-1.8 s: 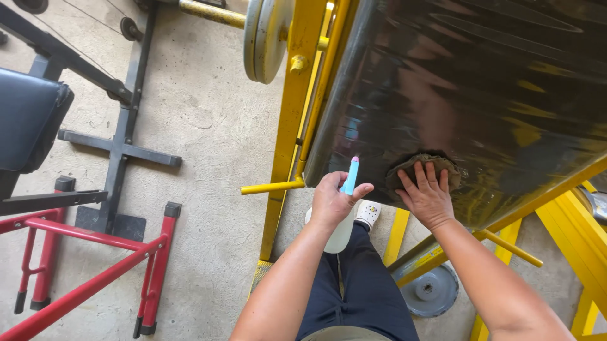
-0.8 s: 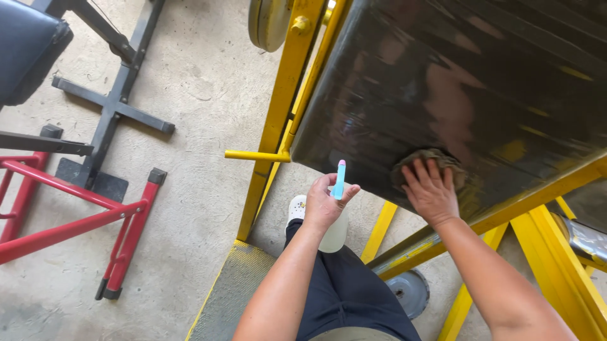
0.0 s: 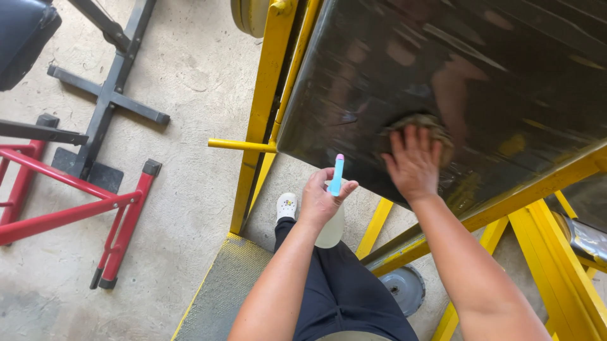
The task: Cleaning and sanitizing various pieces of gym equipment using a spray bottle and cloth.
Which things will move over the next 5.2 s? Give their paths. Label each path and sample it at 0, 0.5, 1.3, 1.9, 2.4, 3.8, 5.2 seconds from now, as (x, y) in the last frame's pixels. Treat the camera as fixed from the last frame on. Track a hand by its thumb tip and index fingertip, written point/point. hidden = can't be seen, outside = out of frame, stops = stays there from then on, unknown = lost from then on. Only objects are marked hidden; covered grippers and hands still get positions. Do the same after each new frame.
spray bottle with blue nozzle: (332, 207) (304, 226) (257, 231) (278, 237) (297, 233) (297, 244) (250, 223)
dark gray cleaning cloth: (417, 138) (346, 174) (321, 120) (419, 209) (349, 184) (410, 230) (304, 155)
left hand: (358, 187)/(336, 173) (329, 213)/(311, 193) (283, 219)/(271, 199) (308, 232)/(295, 208) (326, 227)/(313, 204) (329, 249)/(316, 217) (273, 208)/(262, 193)
right hand: (385, 158)/(396, 134) (330, 200)/(325, 175) (286, 145)/(292, 122) (384, 207)/(410, 198) (321, 195)/(329, 178) (424, 232)/(427, 245) (286, 175)/(278, 153)

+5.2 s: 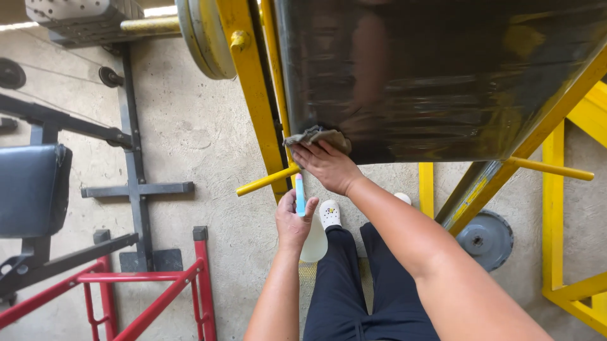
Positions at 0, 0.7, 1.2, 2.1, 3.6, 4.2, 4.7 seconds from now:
spray bottle with blue nozzle: (307, 224) (408, 201) (454, 188) (473, 178) (428, 179) (357, 189) (352, 177)
dark gray cleaning cloth: (319, 141) (492, 136) (541, 76) (499, 113) (466, 131) (371, 102) (415, 125)
left hand: (319, 199)/(303, 194) (443, 189)/(410, 169) (496, 176)/(460, 155) (512, 157)/(474, 144) (461, 160)/(423, 143) (381, 169)/(355, 155) (380, 163)/(353, 144)
right hand: (314, 167)/(296, 153) (458, 144)/(489, 127) (498, 89)/(547, 63) (472, 130)/(514, 106) (438, 144)/(474, 123) (349, 131)/(350, 106) (380, 136)/(411, 120)

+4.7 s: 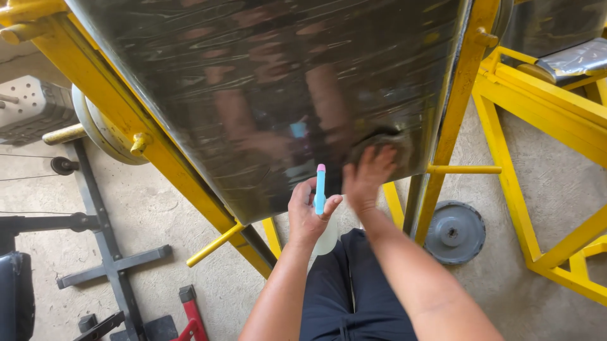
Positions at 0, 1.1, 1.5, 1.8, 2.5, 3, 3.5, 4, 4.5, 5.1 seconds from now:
spray bottle with blue nozzle: (321, 214) (347, 236) (370, 250) (372, 249) (333, 248) (339, 239) (392, 222) (411, 210) (422, 203) (417, 192)
dark gray cleaning cloth: (377, 150) (416, 173) (407, 192) (455, 172) (382, 209) (396, 178) (419, 163) (462, 160) (429, 144) (429, 86)
left hand: (343, 198)/(318, 181) (380, 226)/(357, 201) (405, 244)/(382, 216) (406, 242)/(379, 214) (364, 237)/(345, 215) (371, 234)/(355, 212) (425, 214)/(400, 199) (441, 196)/(415, 183) (452, 188)/(424, 175) (443, 170)/(418, 164)
right hand: (347, 164)/(372, 146) (391, 176)/(424, 166) (380, 201)/(411, 186) (451, 169)/(472, 166) (395, 206)/(390, 201) (376, 182)/(377, 167) (409, 177)/(400, 162) (463, 170)/(459, 156) (432, 148)/(439, 140) (426, 89)/(439, 75)

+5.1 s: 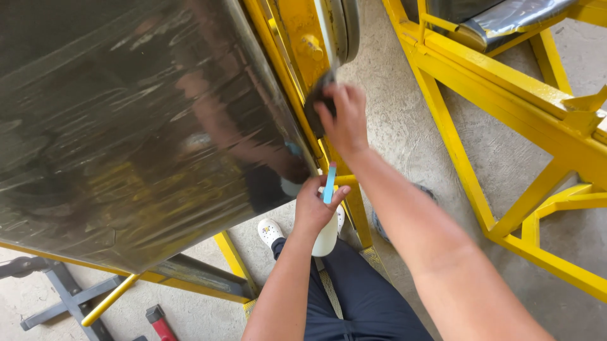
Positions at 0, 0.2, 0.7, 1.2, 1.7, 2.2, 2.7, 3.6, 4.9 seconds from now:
spray bottle with blue nozzle: (325, 214) (321, 216) (291, 212) (269, 158) (228, 134) (218, 144) (232, 196) (192, 235) (86, 285)
dark gray cleaning cloth: (321, 102) (344, 148) (310, 119) outside (293, 65) outside (289, 129) (244, 113) outside
left hand: (348, 191)/(330, 182) (345, 195)/(327, 183) (310, 188)/(289, 175) (297, 127)/(272, 109) (255, 91)/(241, 86) (243, 106)/(225, 97) (250, 162)/(233, 156) (186, 200)/(174, 197) (64, 261)/(77, 251)
right hand: (320, 106)/(328, 91) (343, 150)/(343, 144) (301, 152)/(295, 132) outside (272, 101)/(280, 65) outside (277, 154)/(285, 123) (244, 156)/(225, 120) (23, 201)/(1, 188)

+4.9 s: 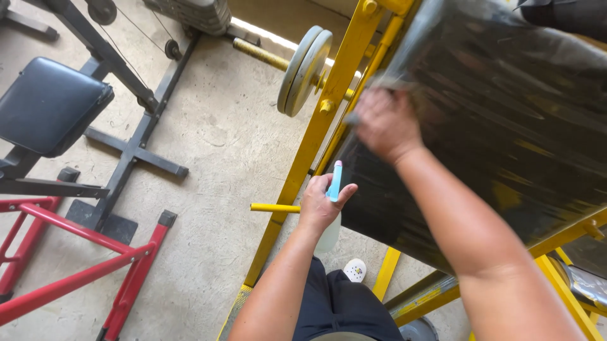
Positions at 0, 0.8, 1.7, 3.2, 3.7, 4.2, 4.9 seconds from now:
spray bottle with blue nozzle: (330, 210) (278, 239) (261, 244) (260, 243) (285, 210) (285, 193) (344, 193)
dark gray cleaning cloth: (381, 99) (297, 188) (273, 204) (289, 187) (345, 100) (348, 101) (372, 178)
left hand: (356, 189)/(335, 179) (294, 215)/(278, 211) (265, 218)/(257, 219) (274, 213)/(262, 205) (320, 187)/(297, 174) (323, 176)/(303, 157) (416, 190)/(393, 160)
right hand: (356, 123)/(360, 106) (289, 205)/(284, 187) (283, 207)/(273, 198) (306, 197)/(288, 195) (335, 153)/(329, 123) (342, 134)/(335, 124) (371, 162)/(370, 152)

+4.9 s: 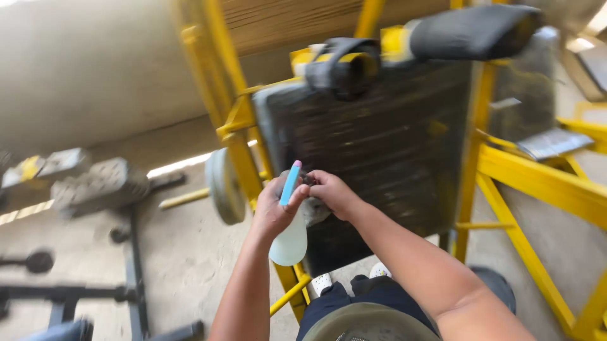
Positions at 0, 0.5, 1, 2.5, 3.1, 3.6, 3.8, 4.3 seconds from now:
spray bottle with blue nozzle: (288, 218) (481, 236) outside outside outside outside outside outside
dark gray cleaning cloth: (313, 197) (539, 246) outside outside outside outside outside outside
left hand: (309, 189)/(300, 183) (531, 241)/(504, 221) outside outside outside outside outside outside
right hand: (303, 191)/(300, 186) (564, 252)/(556, 239) outside outside outside outside outside outside

